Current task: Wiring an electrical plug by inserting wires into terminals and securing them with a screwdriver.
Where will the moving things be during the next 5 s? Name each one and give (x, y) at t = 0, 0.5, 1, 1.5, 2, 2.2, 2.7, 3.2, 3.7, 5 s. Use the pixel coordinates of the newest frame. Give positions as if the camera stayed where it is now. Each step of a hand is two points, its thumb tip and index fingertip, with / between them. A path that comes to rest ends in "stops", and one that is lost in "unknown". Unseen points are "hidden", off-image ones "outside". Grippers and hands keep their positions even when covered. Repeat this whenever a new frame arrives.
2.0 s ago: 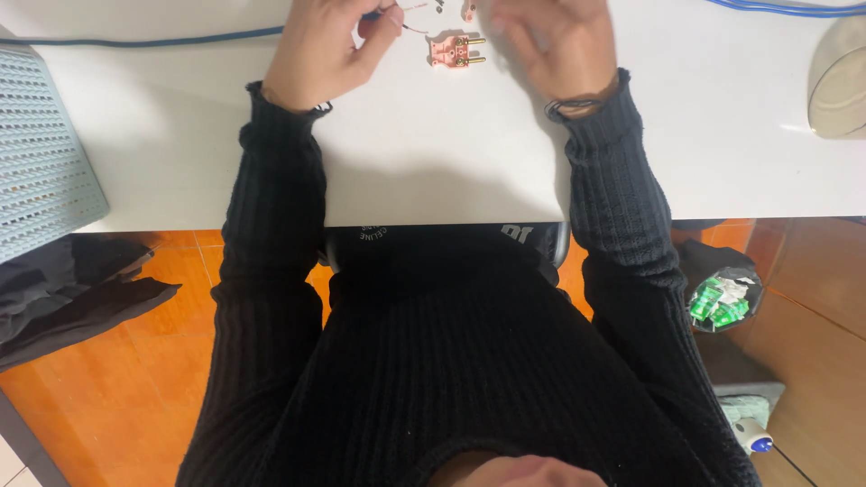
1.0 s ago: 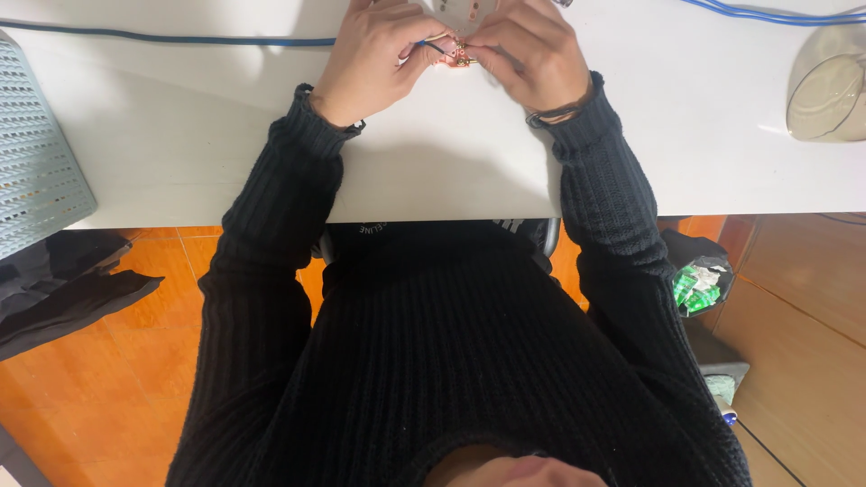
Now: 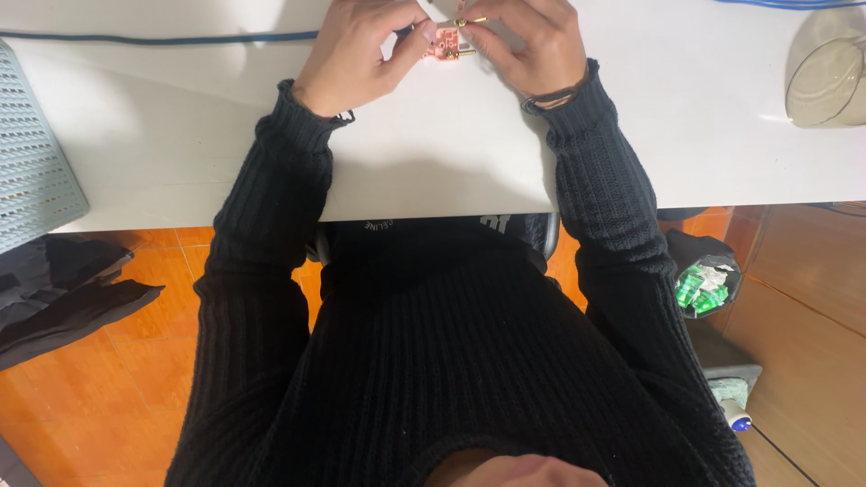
left hand: (431, 26)/(419, 46) (432, 30)/(410, 52) (433, 31)/(412, 47) (439, 56)/(413, 34) (428, 43)/(428, 42) (429, 47)/(424, 42) (426, 44)/(435, 33) (425, 44)/(432, 33) (432, 50)/(432, 29) (428, 50)/(436, 48)

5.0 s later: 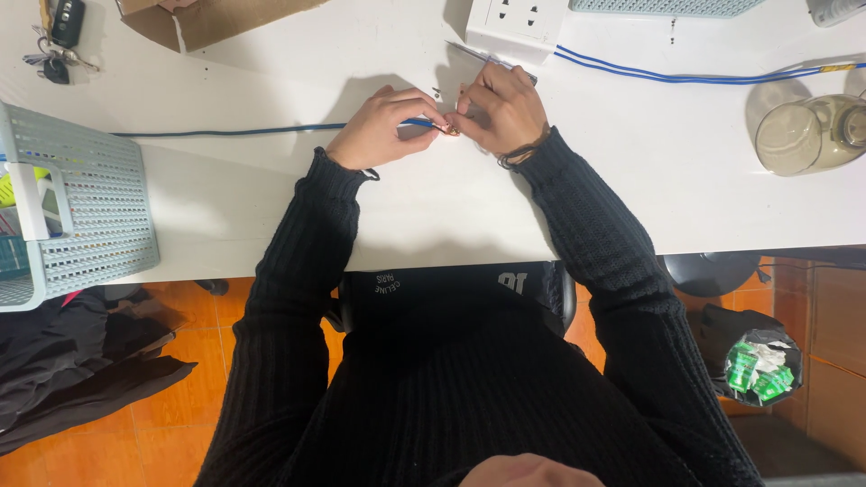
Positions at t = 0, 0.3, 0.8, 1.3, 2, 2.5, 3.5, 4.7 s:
left hand: (437, 133)/(444, 130) (438, 133)/(446, 129) (437, 135)/(443, 132) (448, 132)/(443, 127) (450, 121)/(443, 127) stops
right hand: (448, 114)/(460, 110) (445, 115)/(463, 109) (448, 115)/(462, 111) (462, 128)/(465, 123) (458, 126)/(459, 126) (455, 117)/(456, 112) (443, 122)/(456, 107) (454, 117)/(458, 118)

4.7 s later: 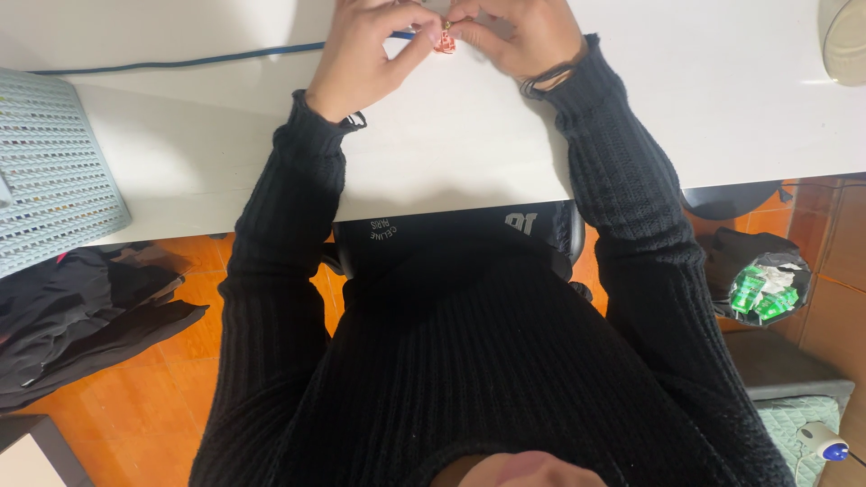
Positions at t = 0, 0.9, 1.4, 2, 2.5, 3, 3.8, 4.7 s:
left hand: (440, 22)/(435, 45) (438, 47)/(429, 47) (437, 47)/(430, 46) (434, 48)/(432, 40) (439, 44)/(434, 40) (442, 45)/(434, 42) unknown
right hand: (445, 25)/(450, 26) (452, 43)/(450, 36) (453, 46)/(450, 40) (448, 38)/(443, 38) (447, 39)/(449, 36) (454, 45)/(447, 40) (454, 47)/(450, 44) (436, 43)/(449, 31)

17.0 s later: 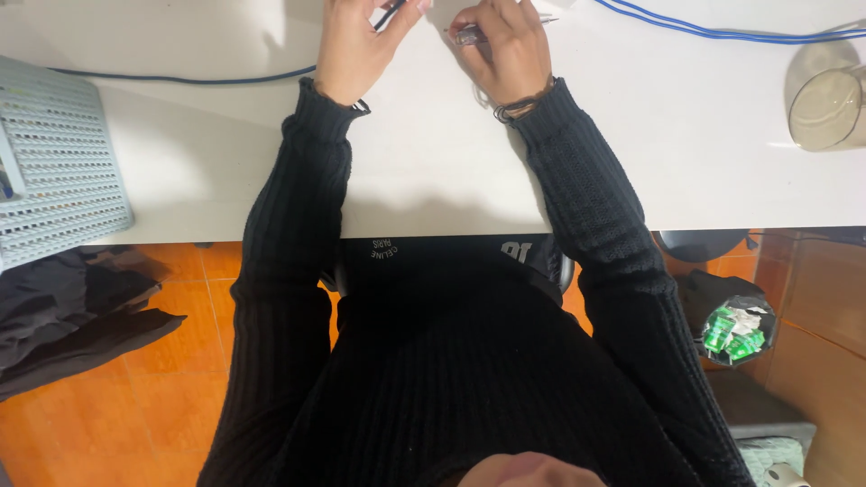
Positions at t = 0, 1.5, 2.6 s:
pink two-pin plug: (425, 4) (464, 26) outside
dark blue cable: (237, 81) (232, 97) (227, 97)
clear-handled screwdriver: (484, 31) (525, 15) (481, 21)
left hand: outside/(419, 3) (452, 45)/(454, 44) outside
right hand: (465, 30)/(459, 31) (459, 34)/outside (479, 25)/(485, 11)

